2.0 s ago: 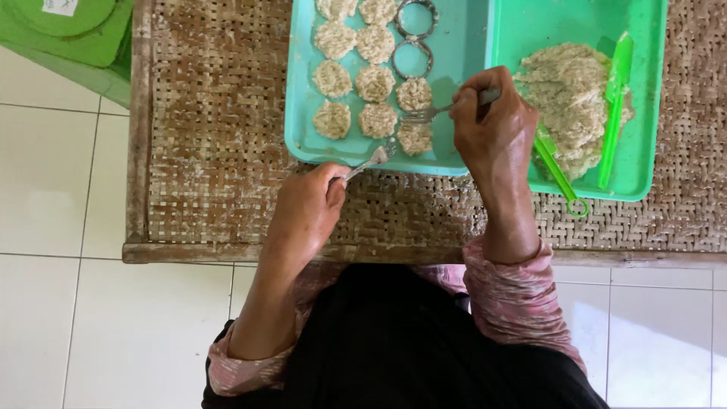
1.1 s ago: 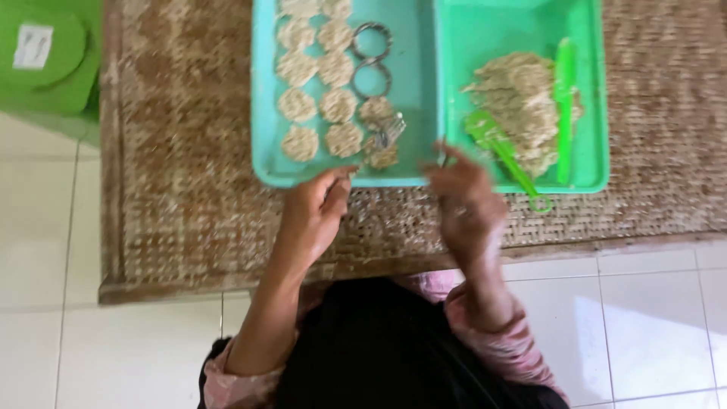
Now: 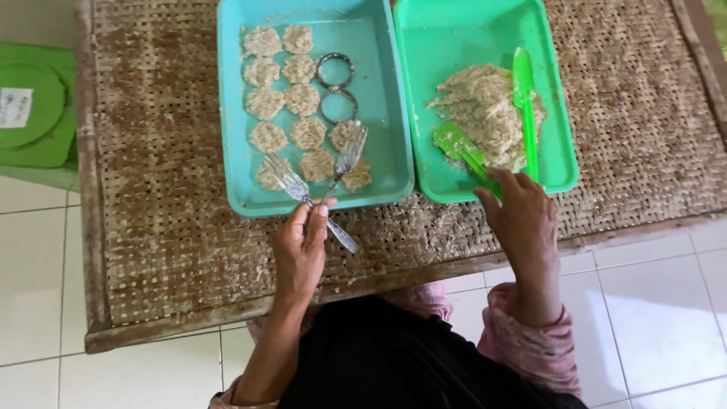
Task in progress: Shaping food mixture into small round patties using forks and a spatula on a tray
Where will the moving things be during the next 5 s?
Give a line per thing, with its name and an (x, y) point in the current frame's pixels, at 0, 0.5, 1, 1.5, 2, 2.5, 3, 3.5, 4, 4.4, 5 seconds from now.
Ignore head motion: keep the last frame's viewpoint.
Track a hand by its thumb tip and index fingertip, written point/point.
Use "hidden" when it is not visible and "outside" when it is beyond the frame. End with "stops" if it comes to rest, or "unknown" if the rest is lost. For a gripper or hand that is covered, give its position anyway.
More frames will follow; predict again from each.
metal fork: (337, 178) (338, 182) (338, 179) (352, 184) (348, 188) (347, 189) (307, 178) (293, 142) (316, 113) (315, 116) (314, 101)
metal fork: (311, 204) (313, 205) (311, 205) (329, 207) (321, 209) (320, 210) (281, 205) (278, 167) (300, 122) (301, 131) (294, 108)
green plastic spatula with ring-ended handle: (476, 166) (475, 164) (511, 138) (549, 158) (542, 170) (517, 174) (495, 156) (399, 103) (373, 97) (372, 99) (375, 84)
left hand: (323, 209)/(333, 202) (324, 209)/(332, 201) (326, 209)/(333, 200) (339, 213)/(349, 204) (335, 216)/(342, 206) (335, 215)/(342, 208) (291, 209)/(299, 202) (279, 158)/(288, 182) (304, 127)/(300, 152) (302, 135)/(291, 149) (298, 113)/(291, 127)
right hand: (477, 194)/(490, 177) (496, 178)/(501, 166) (533, 161)/(535, 146) (594, 180)/(598, 177) (573, 183)/(565, 166) (535, 175)/(527, 170) (521, 160)/(504, 145) (425, 115)/(408, 98) (398, 99)/(389, 90) (402, 101)/(391, 91) (414, 89)/(398, 78)

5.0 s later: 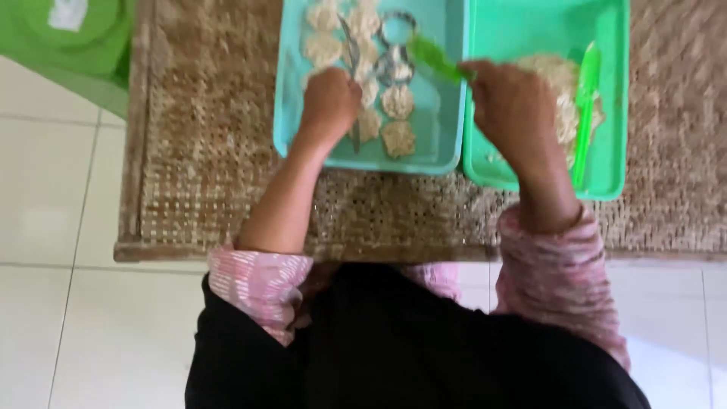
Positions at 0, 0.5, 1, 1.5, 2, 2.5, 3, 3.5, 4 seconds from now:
metal fork: (373, 78) (370, 79) (368, 81) (366, 82) (365, 74) (365, 65) (360, 67) (363, 72) (363, 76)
metal fork: (352, 82) (344, 100) (345, 81) (346, 96) (345, 88) (342, 77) (341, 77) (345, 81) (345, 85)
green plastic spatula with ring-ended handle: (445, 67) (434, 79) (430, 67) (429, 79) (426, 69) (602, 95) (583, 111) (552, 118) (540, 108)
left hand: (355, 87)/(345, 100) (342, 104)/(334, 121) (345, 91)/(336, 104) (350, 95)/(342, 110) (351, 86)/(343, 99) (343, 77)/(334, 104) (343, 77)/(333, 104) (346, 84)/(338, 108) (346, 91)/(336, 112)
right hand: (481, 80)/(466, 67) (460, 96)/(459, 95) (458, 78)/(460, 81) (453, 89)/(441, 80) (449, 82)/(438, 69) (623, 123)/(618, 110) (594, 125)/(597, 120) (558, 123)/(561, 114) (559, 135)/(553, 114)

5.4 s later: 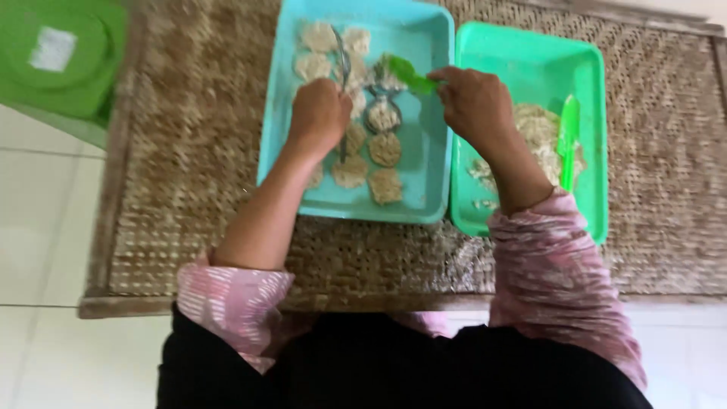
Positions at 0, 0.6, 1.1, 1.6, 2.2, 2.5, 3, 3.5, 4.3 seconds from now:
metal fork: (362, 90) (361, 96) (367, 101) (376, 141) (421, 147) (362, 128) (385, 124) (380, 108) (362, 99)
metal fork: (344, 93) (351, 108) (340, 114) (350, 153) (391, 162) (495, 127) (530, 116) (515, 107) (459, 84)
green plastic spatula with ring-ended handle: (420, 83) (411, 81) (532, 176) (532, 218) (532, 218) (532, 218) (532, 218) (532, 218) hidden
left hand: (345, 100)/(335, 115) (352, 104)/(340, 120) (343, 120)/(332, 144) (355, 160)/(357, 175) (405, 174)/(401, 166) (347, 151)/(349, 149) (372, 131)/(378, 120) (361, 119)/(373, 108) (341, 111)/(352, 100)
right hand: (446, 91)/(435, 78) (436, 77)/(435, 86) (540, 195)/(548, 174) (456, 244)/(452, 225) (420, 203)/(419, 194) (527, 166)/(525, 158) (576, 137)/(583, 132) (559, 112)/(580, 100) (473, 71)/(475, 60)

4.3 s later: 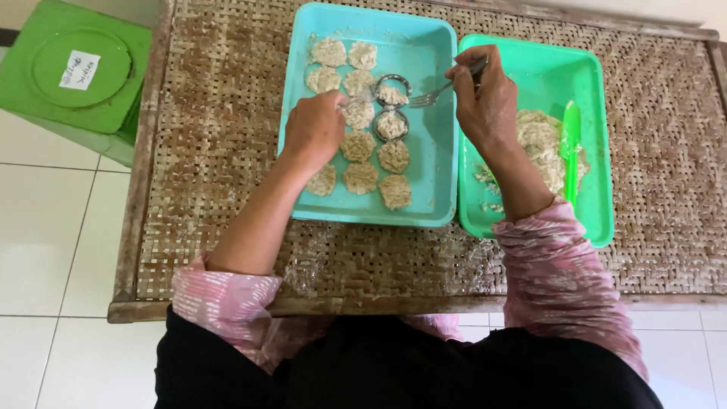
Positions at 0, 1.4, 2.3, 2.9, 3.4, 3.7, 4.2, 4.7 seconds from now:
metal fork: (354, 100) (369, 97) (358, 93) (355, 96) (359, 102) (358, 107) (368, 98) (363, 96)
metal fork: (449, 84) (440, 66) (443, 70) (441, 72) (451, 73) (440, 70) (434, 73) (431, 75)
left hand: (334, 112)/(345, 101) (352, 108)/(362, 102) (345, 111)/(354, 96) (340, 111)/(348, 98) (341, 115)/(349, 104) (341, 115)/(353, 110) (350, 109)/(361, 102) (347, 111)/(355, 100)
right hand: (462, 71)/(463, 61) (452, 60)/(452, 55) (458, 62)/(458, 60) (458, 62)/(458, 61) (469, 62)/(468, 59) (459, 62)/(457, 58) (450, 65)/(450, 62) (449, 67)/(448, 65)

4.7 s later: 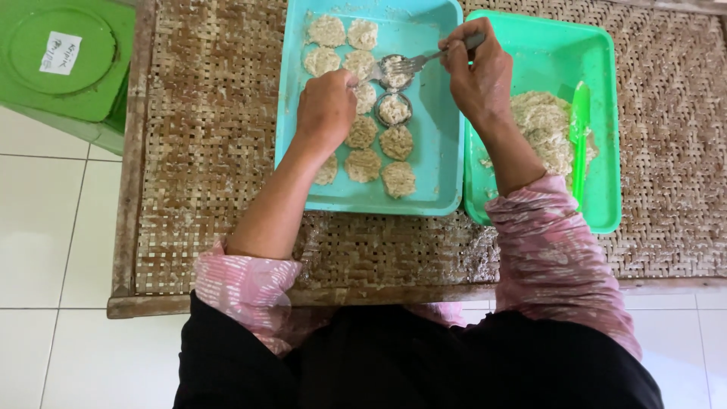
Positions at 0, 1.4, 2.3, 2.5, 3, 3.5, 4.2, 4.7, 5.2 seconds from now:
metal fork: (362, 77) (356, 120) (358, 108) (360, 111) (377, 118) (361, 120) (359, 126) (345, 112) (358, 123)
metal fork: (436, 55) (439, 83) (427, 78) (437, 79) (446, 83) (450, 84) (444, 86) (440, 91) (460, 88)
left hand: (346, 94)/(354, 82) (337, 135)/(344, 123) (339, 120)/(348, 109) (345, 124)/(353, 110) (362, 130)/(367, 117) (343, 133)/(352, 120) (344, 140)/(349, 126) (329, 131)/(333, 113) (344, 134)/(349, 127)
right hand: (456, 45)/(455, 43) (464, 67)/(462, 66) (449, 74)/(447, 69) (457, 71)/(455, 67) (464, 72)/(460, 69) (471, 70)/(469, 70) (469, 72)/(471, 72) (463, 76)/(467, 76) (483, 76)/(483, 75)

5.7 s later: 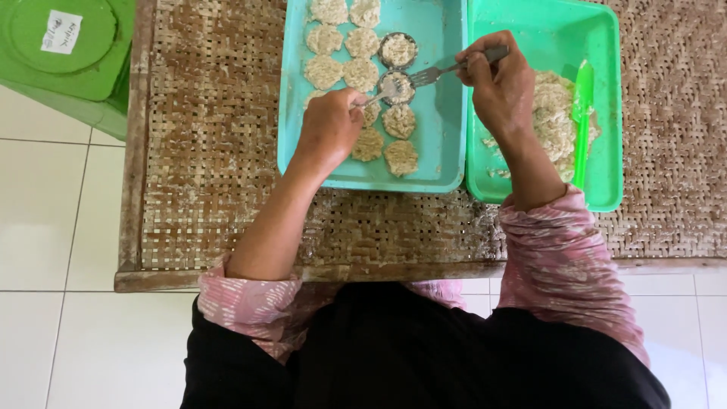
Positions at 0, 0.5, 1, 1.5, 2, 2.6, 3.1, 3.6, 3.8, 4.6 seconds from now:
metal fork: (370, 100) (363, 96) (361, 97) (356, 100) (353, 89) (360, 92) (356, 67) (370, 71) (377, 70) (364, 60)
metal fork: (456, 67) (453, 66) (446, 68) (454, 70) (448, 64) (461, 59) (454, 38) (449, 35) (461, 37) (446, 37)
left hand: (357, 113)/(363, 101) (346, 110)/(353, 97) (344, 111)/(350, 98) (340, 110)/(346, 101) (335, 106)/(343, 90) (342, 104)/(349, 94) (338, 82)/(350, 73) (352, 84)/(359, 72) (357, 85)/(368, 72) (345, 78)/(354, 76)
right hand: (473, 57)/(473, 55) (479, 54)/(481, 52) (467, 57)/(470, 55) (475, 54)/(476, 54) (471, 52)/(471, 51) (487, 45)/(488, 40) (476, 26)/(480, 23) (476, 20)/(480, 19) (486, 21)/(486, 23) (470, 27)/(470, 26)

